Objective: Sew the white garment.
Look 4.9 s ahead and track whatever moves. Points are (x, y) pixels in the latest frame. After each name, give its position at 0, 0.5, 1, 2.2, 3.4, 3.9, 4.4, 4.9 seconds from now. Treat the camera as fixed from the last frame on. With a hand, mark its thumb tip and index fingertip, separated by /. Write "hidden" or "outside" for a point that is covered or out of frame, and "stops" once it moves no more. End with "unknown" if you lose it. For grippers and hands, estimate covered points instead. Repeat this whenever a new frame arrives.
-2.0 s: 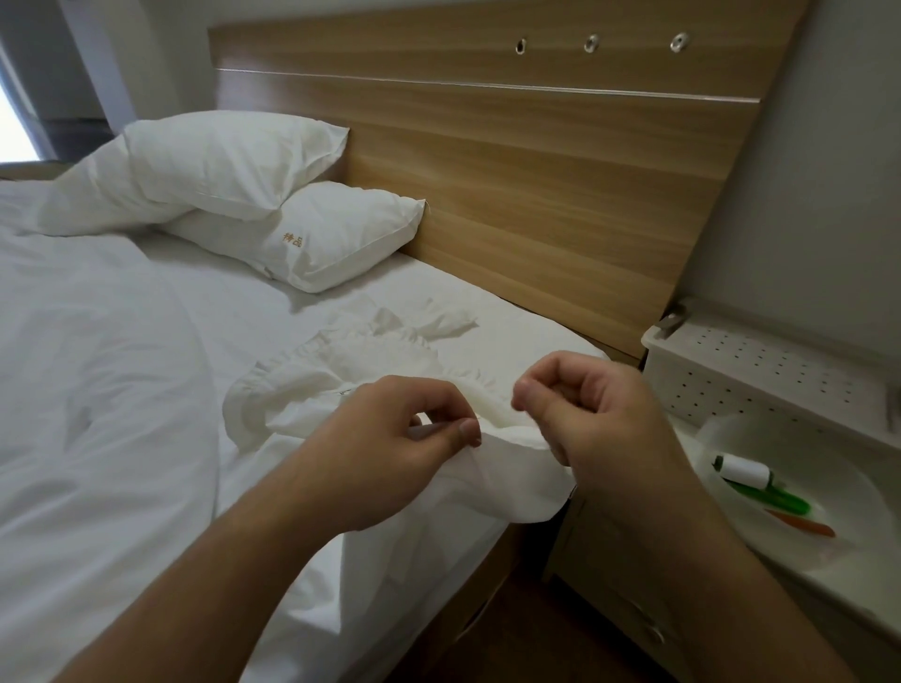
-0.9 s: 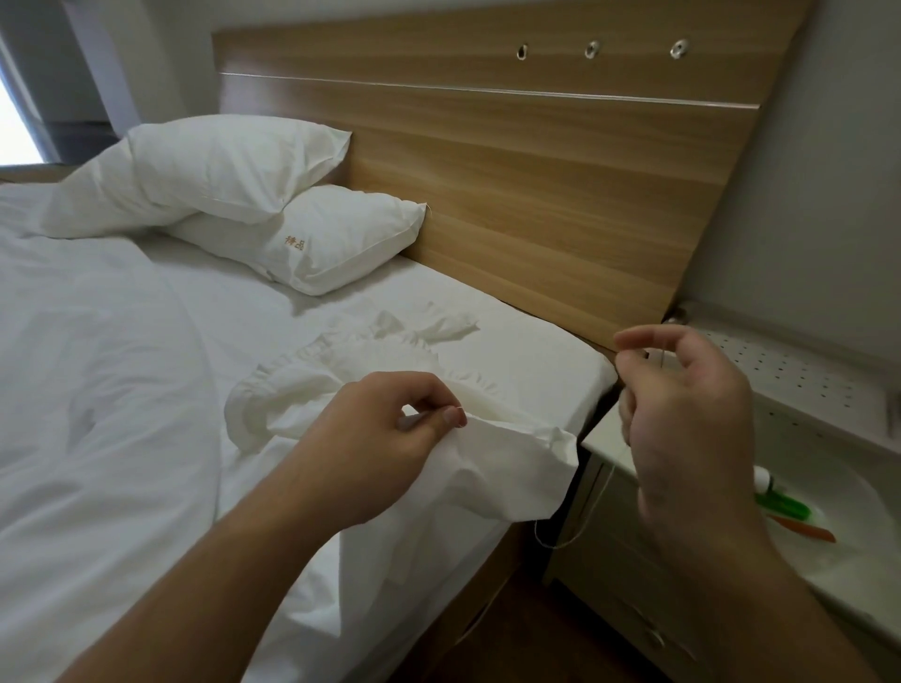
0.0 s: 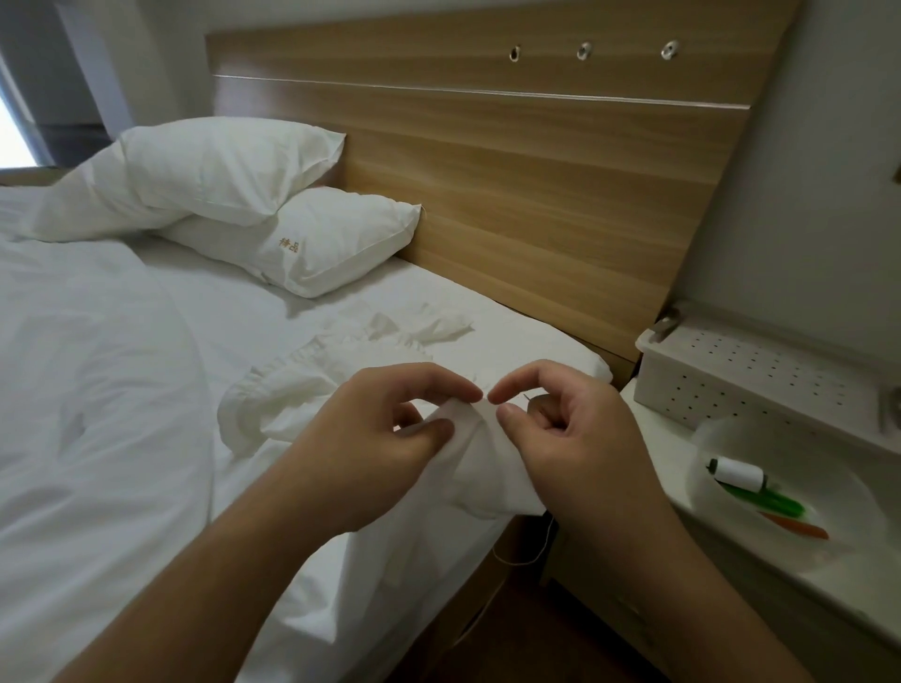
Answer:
sewing needle with white thread: (529, 399) (516, 415) hidden hidden hidden (526, 410) (536, 389) (532, 397)
left hand: (441, 419)/(484, 397) (443, 416)/(471, 385) (445, 414)/(469, 391) (454, 419)/(477, 393) (464, 415)/(476, 429) (469, 420)/(486, 433) (448, 418)/(472, 430) (449, 410)/(472, 422)
right hand: (498, 407)/(495, 404) (483, 420)/(491, 427) (479, 412)/(487, 404) (502, 385)/(489, 369) (469, 421)/(485, 427) (482, 419)/(477, 390) (518, 397)/(508, 396) (497, 410)/(502, 422)

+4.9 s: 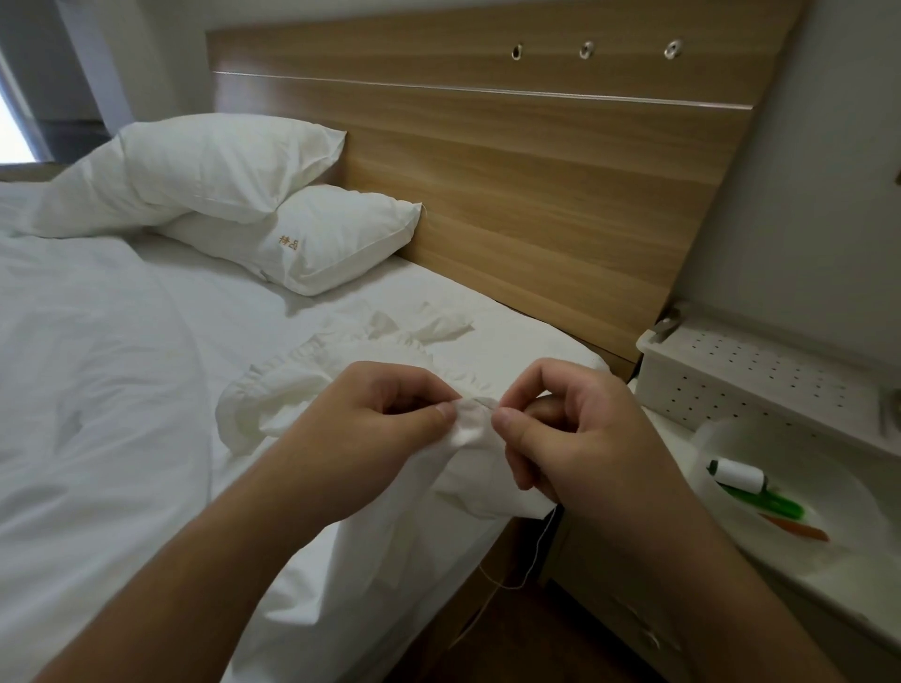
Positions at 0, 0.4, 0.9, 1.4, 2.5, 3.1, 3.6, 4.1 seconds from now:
white garment: (418, 475) (417, 476) (419, 475) (417, 477) (417, 479) (417, 479) (418, 482) (426, 492)
sewing needle with white thread: (533, 397) (530, 403) (526, 411) (554, 394) hidden hidden hidden (536, 432)
right hand: (498, 409)/(503, 422) (496, 423)/(504, 432) (479, 423)/(486, 427) (510, 390)/(512, 393) (484, 417)/(499, 441) (484, 414)/(498, 429) (483, 414)/(491, 429) (489, 414)/(502, 428)

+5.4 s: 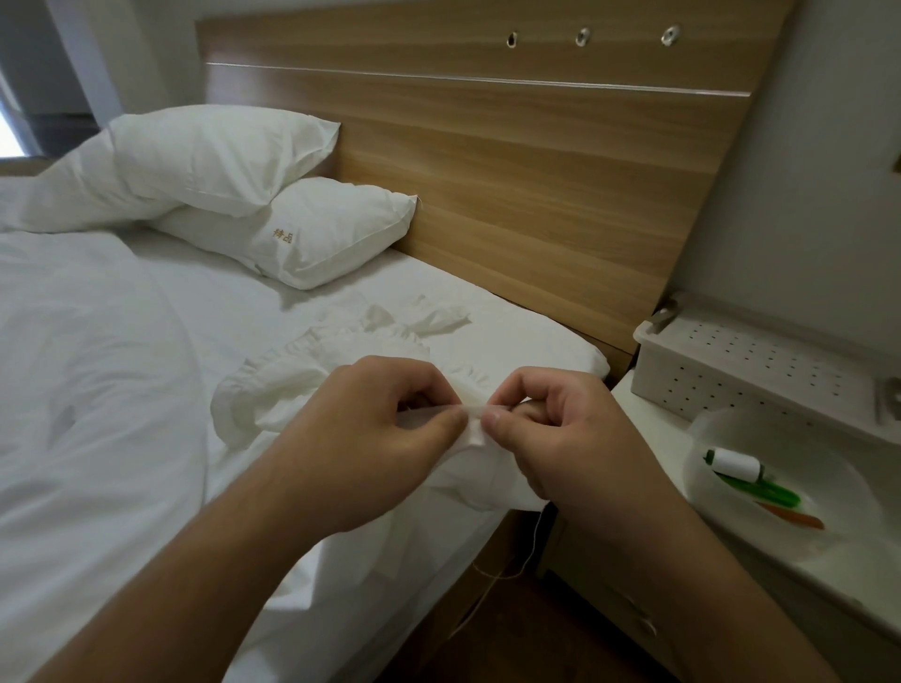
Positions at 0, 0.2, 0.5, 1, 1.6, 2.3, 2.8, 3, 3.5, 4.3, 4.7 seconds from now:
white garment: (428, 486) (427, 487) (424, 486) (419, 481) (415, 479) (413, 471) (413, 467) (413, 467) (412, 465) (420, 471) (417, 475)
sewing needle with white thread: (493, 410) (482, 418) (483, 422) (480, 430) (481, 430) (483, 413) (478, 403) (480, 407) (464, 405) (473, 413) (561, 346)
left hand: (462, 409)/(462, 428) (460, 409)/(469, 427) (460, 413)/(471, 432) (468, 419)/(467, 436) (464, 423)/(470, 437) (458, 408)/(465, 426) (455, 400)/(459, 424) (456, 402)/(462, 426) (448, 390)/(453, 417) (467, 417)/(459, 438) (442, 415)/(445, 434)
right hand: (484, 413)/(491, 431) (489, 416)/(493, 432) (490, 424)/(493, 439) (484, 441)/(481, 446) (479, 432)/(456, 407) (498, 424)/(482, 395) (484, 414)/(478, 392) (495, 424)/(485, 397) (469, 413)/(472, 391) (489, 402)/(481, 403) (555, 347)/(537, 356)

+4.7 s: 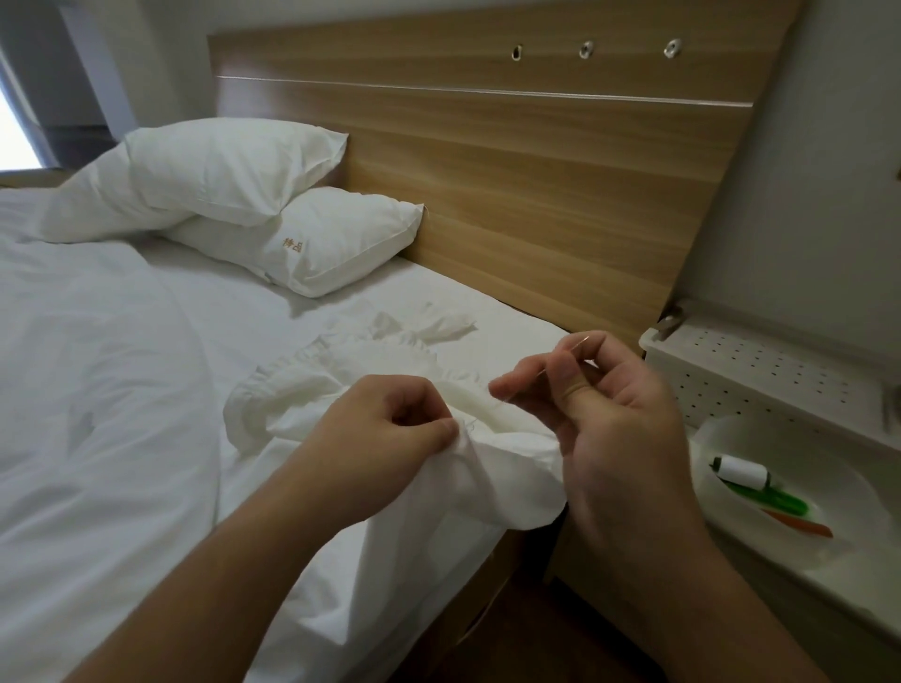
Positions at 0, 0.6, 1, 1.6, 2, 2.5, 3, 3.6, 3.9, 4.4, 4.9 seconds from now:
sewing needle with white thread: (566, 355) (609, 372) (635, 382) (633, 383) (631, 384) (630, 385) (596, 385) (555, 386) (535, 412) (542, 398) hidden
left hand: (449, 422)/(452, 441) (457, 415)/(472, 416) (475, 417)/(477, 436) (471, 420)/(477, 438) (474, 420)/(478, 438) (464, 417)/(470, 435) (466, 418)/(474, 437) (452, 411)/(475, 390) (463, 418)/(481, 401) (468, 418)/(471, 435) (458, 417)/(477, 423)
right hand: (560, 357)/(542, 365) (489, 428)/(505, 427) (581, 367)/(582, 361) (527, 392)/(529, 405) (482, 423)/(479, 404) (582, 369)/(577, 384) (476, 431)/(489, 442) (520, 383)/(499, 378) (493, 407)/(488, 428) (507, 397)/(502, 404) (487, 415)/(490, 418)

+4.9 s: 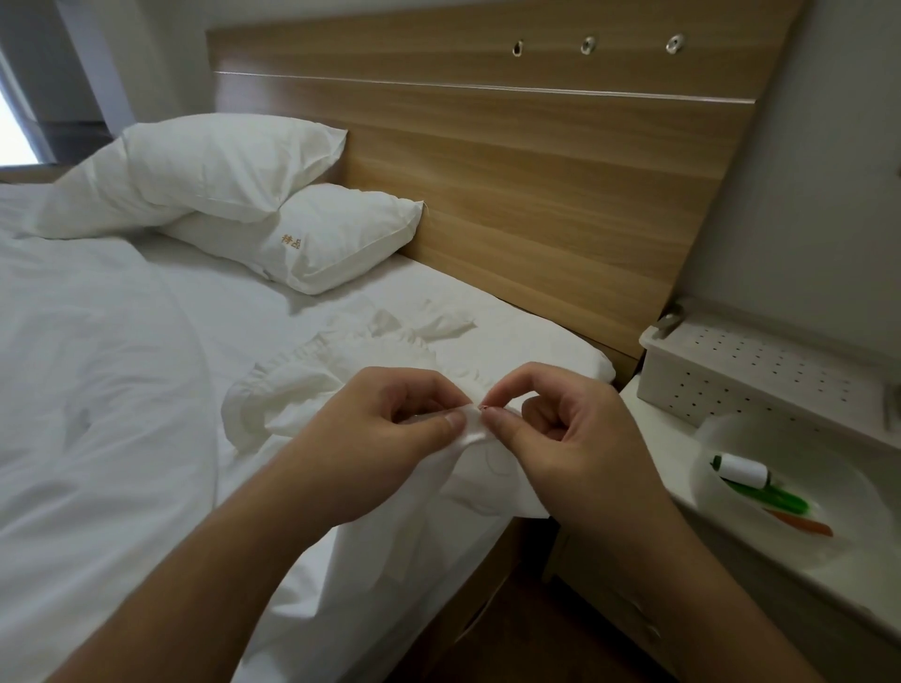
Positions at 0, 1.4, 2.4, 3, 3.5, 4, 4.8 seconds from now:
right hand: (487, 413)/(491, 416) (495, 444)/(499, 447) (535, 383)/(534, 409) (491, 413)/(495, 439) (488, 416)/(493, 438) (490, 420)/(498, 443) (488, 419)/(482, 376)

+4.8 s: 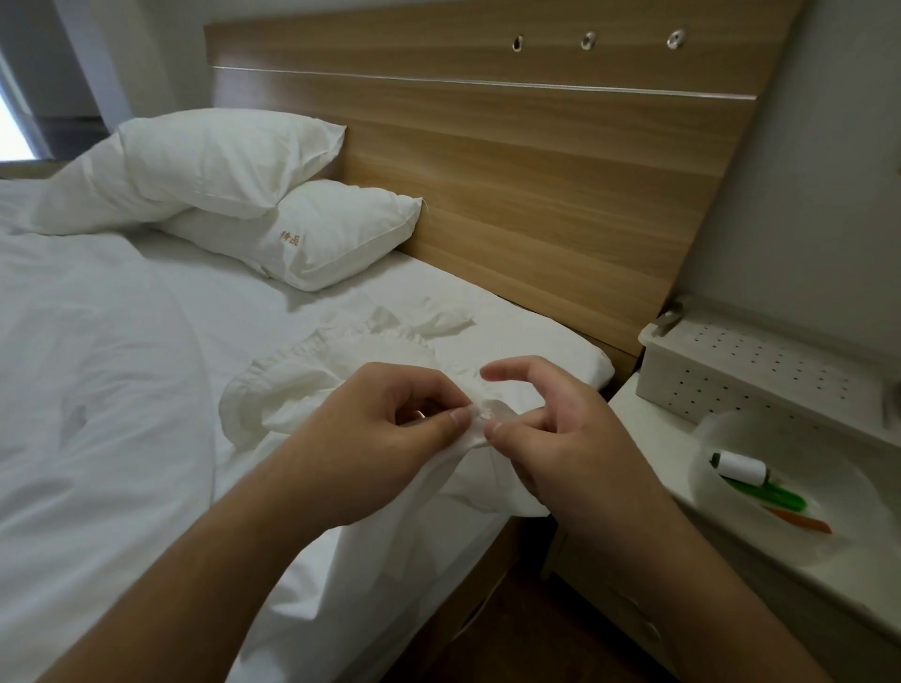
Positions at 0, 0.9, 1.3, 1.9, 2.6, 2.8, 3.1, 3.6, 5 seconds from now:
white garment: (425, 479) (433, 493) (438, 494) (431, 489) (430, 493) (428, 493) (425, 491) (428, 489) (424, 478)
sewing needle with white thread: hidden hidden hidden (486, 427) (492, 438) (495, 436) (513, 423) hidden (494, 425)
left hand: (460, 412)/(481, 427) (464, 419)/(470, 439) (472, 423)/(479, 441) (465, 416)/(471, 435) (475, 424)/(477, 447) (478, 428)/(474, 453) (477, 424)/(472, 442) (479, 429)/(485, 441) (472, 408)/(483, 433)
right hand: (487, 416)/(481, 373) (482, 414)/(495, 428) (480, 418)/(493, 430) (490, 429)/(500, 442) (497, 449)/(499, 455) (494, 450)/(496, 457) (494, 439)/(482, 441) (490, 434)/(481, 421) (503, 424)/(498, 396)

